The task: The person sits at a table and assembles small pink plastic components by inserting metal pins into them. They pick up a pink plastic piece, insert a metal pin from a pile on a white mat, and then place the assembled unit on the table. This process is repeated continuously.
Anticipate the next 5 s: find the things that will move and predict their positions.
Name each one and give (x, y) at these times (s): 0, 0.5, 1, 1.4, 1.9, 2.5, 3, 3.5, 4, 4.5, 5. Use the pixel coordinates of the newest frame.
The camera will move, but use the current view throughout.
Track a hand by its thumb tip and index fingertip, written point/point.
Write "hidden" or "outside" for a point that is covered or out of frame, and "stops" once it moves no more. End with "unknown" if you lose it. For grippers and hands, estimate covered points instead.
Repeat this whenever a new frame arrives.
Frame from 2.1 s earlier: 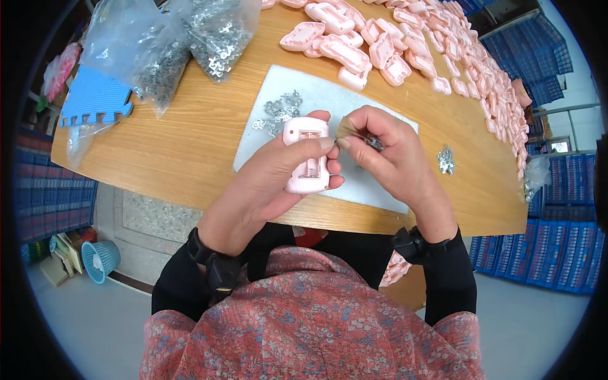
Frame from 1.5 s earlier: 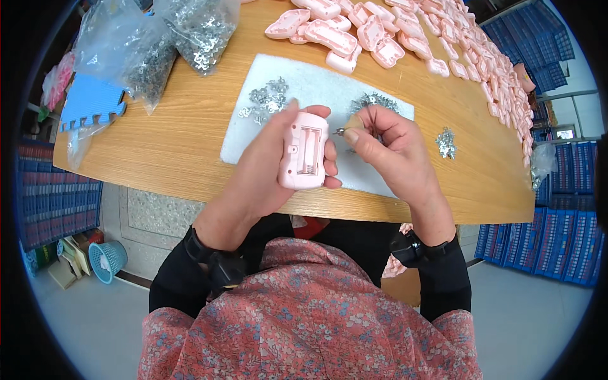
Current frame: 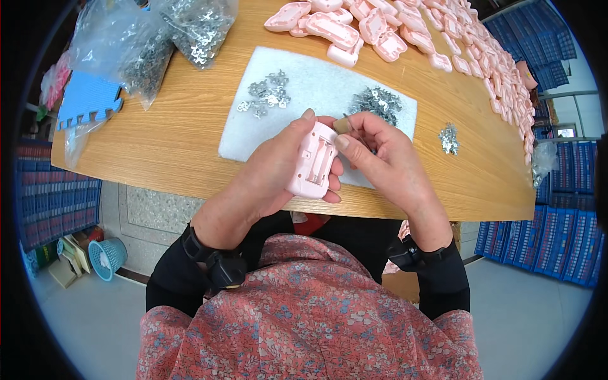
pink plastic shell: (312, 161) (330, 172) (308, 161) (311, 174) (316, 179) (291, 138) (298, 156) (329, 152) (339, 158) (340, 163) (345, 171)
small screwdriver: (371, 147) (375, 132) (382, 143) (378, 150) (379, 153) (408, 167) (348, 142) (392, 149) (403, 147) (406, 142) (403, 158)
metal spring contact: hidden hidden hidden hidden hidden (383, 162) (373, 157) (362, 151) (367, 150) (371, 152) (363, 154)
left hand: (304, 114)/(337, 128) (333, 157)/(341, 136) (317, 133)/(346, 141) (323, 144)/(351, 159) (325, 150)/(353, 165) (285, 111)/(299, 89) (304, 131)/(319, 114) (361, 145)/(355, 122) (368, 149)/(361, 126) (367, 145)/(360, 129) (337, 127)/(372, 144)
right hand: (340, 141)/(339, 135) (348, 146)/(349, 143) (357, 151)/(355, 132) (351, 160)/(345, 150) (354, 168)/(353, 150) (394, 166)/(398, 162) (359, 148)/(359, 138) (370, 155)/(374, 154) (378, 149)/(380, 156) (383, 149)/(375, 149) (376, 159)/(379, 157)

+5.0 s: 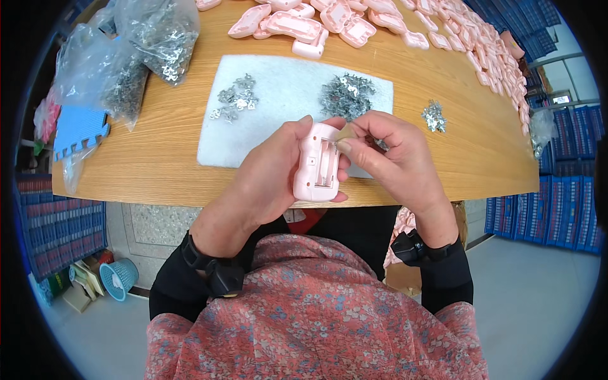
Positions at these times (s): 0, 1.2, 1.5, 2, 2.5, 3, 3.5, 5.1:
pink plastic shell: (318, 162) (321, 172) (323, 172) (324, 174) (325, 177) stops
small screwdriver: (374, 141) (376, 144) (359, 143) (364, 143) (351, 145) (376, 150) (376, 150) (366, 147)
metal spring contact: (333, 142) (334, 153) (337, 153) (340, 152) (341, 156) stops
left hand: (303, 120)/(344, 131) (312, 129)/(342, 135) (319, 130)/(347, 132) (317, 130)/(346, 134) (325, 135)/(349, 145) (323, 132)/(350, 144) (319, 133)/(349, 139) (326, 138)/(348, 144)
right hand: (345, 145)/(350, 143) (348, 152)/(356, 139) (345, 159)/(352, 151) (351, 159)/(356, 149) (348, 160)/(356, 148) (354, 149)/(356, 139) (353, 155)/(353, 149) (351, 169)/(358, 153)

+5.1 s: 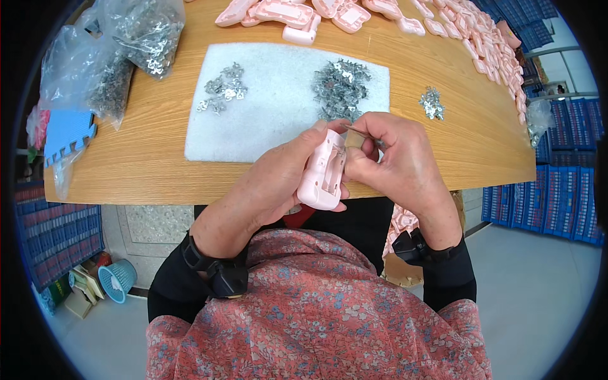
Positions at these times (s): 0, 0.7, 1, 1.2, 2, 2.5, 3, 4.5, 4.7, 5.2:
pink plastic shell: (323, 171) (324, 174) (323, 174) (321, 174) (325, 182) (328, 185) (331, 175) (321, 176) (319, 182) (364, 195)
small screwdriver: (364, 135) (360, 134) (376, 133) (367, 146) (366, 141) (360, 133) (373, 133) (379, 140) (393, 140) (428, 185)
left hand: (321, 127)/(344, 133) (325, 126)/(352, 147) (312, 125)/(347, 139) (314, 123)/(349, 132) (320, 129)/(350, 132) (323, 130)/(345, 130) (327, 144)/(336, 125) (328, 150)/(360, 157) (326, 157)/(362, 155) (341, 157)/(376, 183)
right hand: (348, 159)/(355, 142) (350, 157)/(349, 137) (349, 140)/(354, 130) (338, 148)/(340, 144) (339, 151)/(334, 147) (339, 146)/(335, 146) (347, 150)/(345, 143) (350, 161)/(341, 149) (367, 159)/(354, 137) (400, 195)/(392, 174)

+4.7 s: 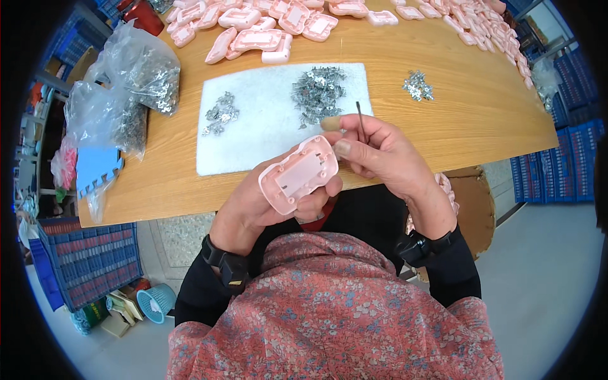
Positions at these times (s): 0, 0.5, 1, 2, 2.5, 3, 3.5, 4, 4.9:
pink plastic shell: (298, 175) (349, 182) (426, 207) hidden hidden hidden hidden hidden hidden
pink plastic shell: (319, 27) (319, 27) (319, 27) (335, 22) (373, 105) (324, 166) (322, 168) (321, 169) (328, 126)
small screwdriver: (362, 125) (411, 161) (435, 170) (463, 180) (448, 155) (429, 128) (409, 103) (398, 108) (391, 135)
small metal battery contact: hidden hidden hidden hidden hidden hidden (379, 107) (378, 106) (356, 128)
left hand: (300, 152)/(335, 145) (319, 152)/(361, 170) (332, 155)/(357, 171) (332, 32)/(322, 32) (346, 89)/(350, 104) (334, 158)/(353, 145) (335, 169)/(350, 149) (336, 165)/(348, 151) (353, 126)/(349, 99)
right hand: (338, 147)/(329, 132) (381, 176)/(374, 159) (450, 206)/(442, 197) (453, 177)/(453, 174) (409, 113)/(403, 96) (405, 119)/(405, 108) (407, 106)/(405, 95) (396, 108)/(394, 101) (368, 142)/(375, 134)

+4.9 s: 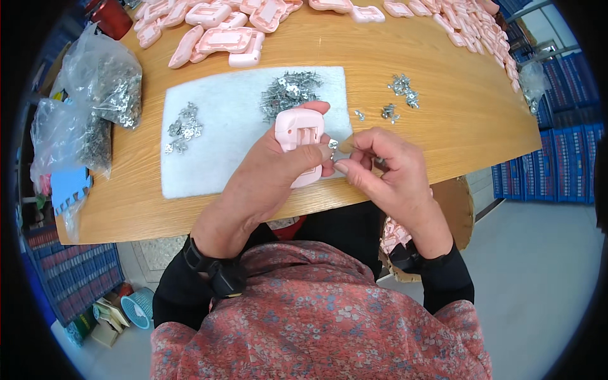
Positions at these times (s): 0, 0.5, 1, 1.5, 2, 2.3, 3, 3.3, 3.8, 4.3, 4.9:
pink plastic shell: (300, 146) (282, 152) (262, 150) (271, 182) (273, 192) (275, 191) (279, 188) (289, 195) (266, 183) (264, 184) (270, 161)
small screwdriver: (372, 157) (362, 135) (363, 147) (345, 177) (350, 170) (333, 163) (333, 157) (339, 149) (352, 143) (337, 155) (306, 197)
small metal battery contact: (333, 145) (336, 144) (338, 156) (323, 191) (321, 173) (306, 166) (303, 164) hidden hidden hidden hidden
left hand: (330, 149)/(326, 111) (295, 123)/(311, 110) (239, 106)/(294, 92) (215, 106)/(273, 87) (273, 152)/(311, 145) (278, 154)/(312, 150) (277, 147)/(309, 144) (286, 164)/(301, 147) (275, 154)/(303, 151) (268, 150)/(303, 151) (280, 136)/(299, 127)
right hand: (346, 164)/(354, 155) (338, 155)/(343, 153) (335, 168)/(338, 165) (327, 203)/(325, 195) (330, 184)/(332, 178) (313, 178)/(314, 162) (306, 164)/(315, 158) (312, 170)/(316, 160) (321, 158)/(319, 152) (301, 164)/(304, 153) (289, 204)/(294, 172)

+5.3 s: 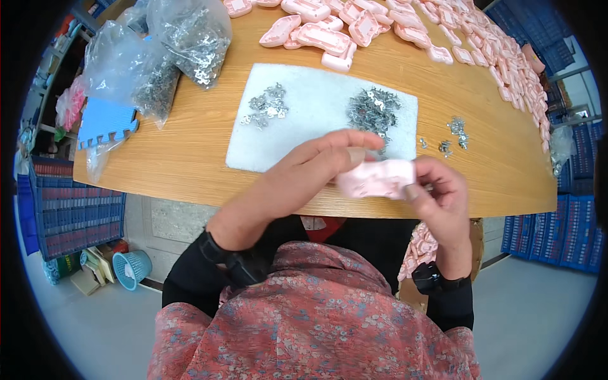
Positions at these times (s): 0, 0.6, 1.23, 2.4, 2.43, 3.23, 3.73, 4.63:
pink plastic shell: (377, 179) (291, 169) (315, 165) (337, 136) (337, 136) (333, 172) (336, 174) (350, 181)
small screwdriver: (395, 181) (411, 161) (415, 160) (390, 143) (390, 143) (382, 152) (358, 158) (395, 151)
metal spring contact: hidden (386, 161) (393, 166) (361, 149) (361, 150) (351, 150) (344, 155) (355, 164)
left hand: (361, 157)/(376, 145) (297, 144)/(321, 136) (329, 149)/(338, 130) (358, 151)/(358, 115) (358, 152)/(359, 117) (319, 127)/(363, 138) (325, 131)/(360, 140) (340, 146)/(360, 145)
right hand: (402, 189)/(401, 179) (397, 160)/(402, 155) (399, 168)/(405, 166) (367, 152)/(373, 156) (368, 153)/(375, 157) (359, 158)/(357, 145) (356, 160)/(359, 152) (361, 163)/(358, 152)

